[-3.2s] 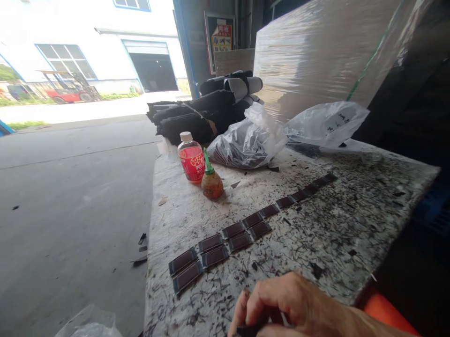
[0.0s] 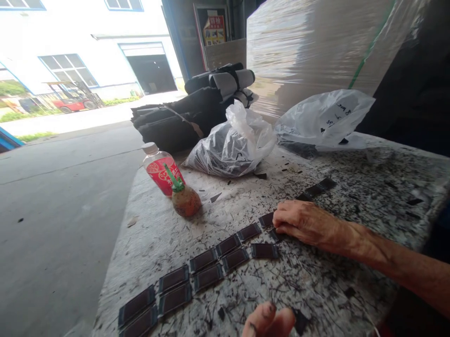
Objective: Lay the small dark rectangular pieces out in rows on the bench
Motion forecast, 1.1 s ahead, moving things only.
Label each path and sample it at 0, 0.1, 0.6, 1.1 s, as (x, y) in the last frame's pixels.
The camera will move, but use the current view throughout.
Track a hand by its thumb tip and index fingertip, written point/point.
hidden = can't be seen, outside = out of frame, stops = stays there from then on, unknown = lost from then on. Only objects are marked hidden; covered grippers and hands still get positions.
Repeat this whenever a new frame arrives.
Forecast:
small dark rectangular piece: (278, 235) (277, 235) (255, 251) (256, 249)
right hand: (278, 227)/(280, 231) (276, 228)/(279, 232) (264, 250)/(258, 251) (264, 248)/(256, 246)

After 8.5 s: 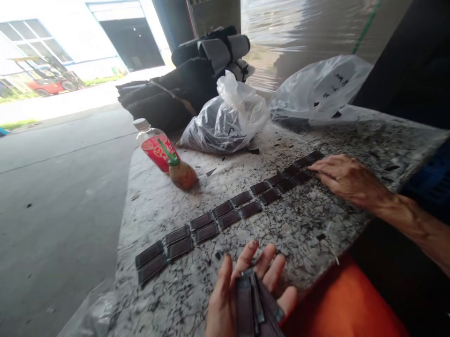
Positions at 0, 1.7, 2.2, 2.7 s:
stack of small dark rectangular pieces: (255, 305) hidden hidden (260, 316)
right hand: (318, 176)/(308, 175) (330, 154)/(321, 155) (335, 166)/(316, 161) (312, 263)/(295, 252)

